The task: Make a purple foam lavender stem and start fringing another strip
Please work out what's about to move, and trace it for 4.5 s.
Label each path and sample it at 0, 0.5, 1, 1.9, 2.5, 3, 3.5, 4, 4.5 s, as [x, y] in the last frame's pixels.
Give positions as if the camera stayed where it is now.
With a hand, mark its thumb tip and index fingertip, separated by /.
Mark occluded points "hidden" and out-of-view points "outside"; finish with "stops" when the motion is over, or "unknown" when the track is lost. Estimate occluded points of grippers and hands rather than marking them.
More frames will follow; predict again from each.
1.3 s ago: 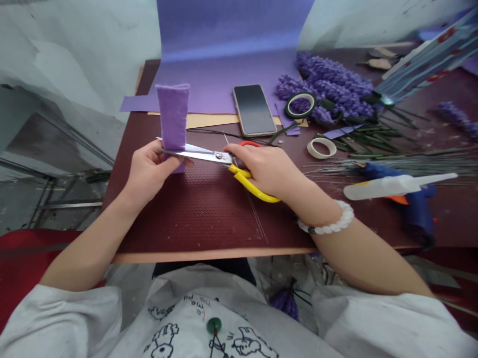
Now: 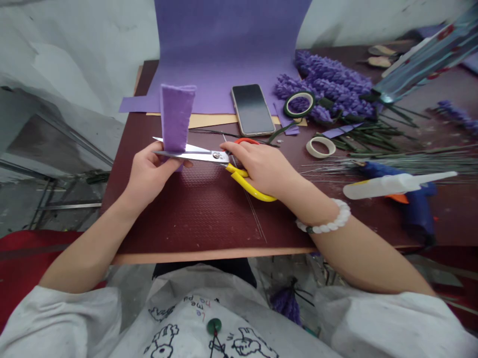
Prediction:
folded purple foam strip: [176, 124] [176, 124] [166, 120] [183, 127] [188, 136] [187, 133] [175, 124] [179, 119] [169, 122]
left hand: [185, 157]/[181, 155] [185, 159]/[181, 157] [182, 153]/[178, 147] [185, 159]/[182, 162] [189, 164]/[188, 167] [189, 162]/[187, 165] [184, 158]/[183, 158] [184, 159]/[183, 161] [181, 151]/[178, 154]

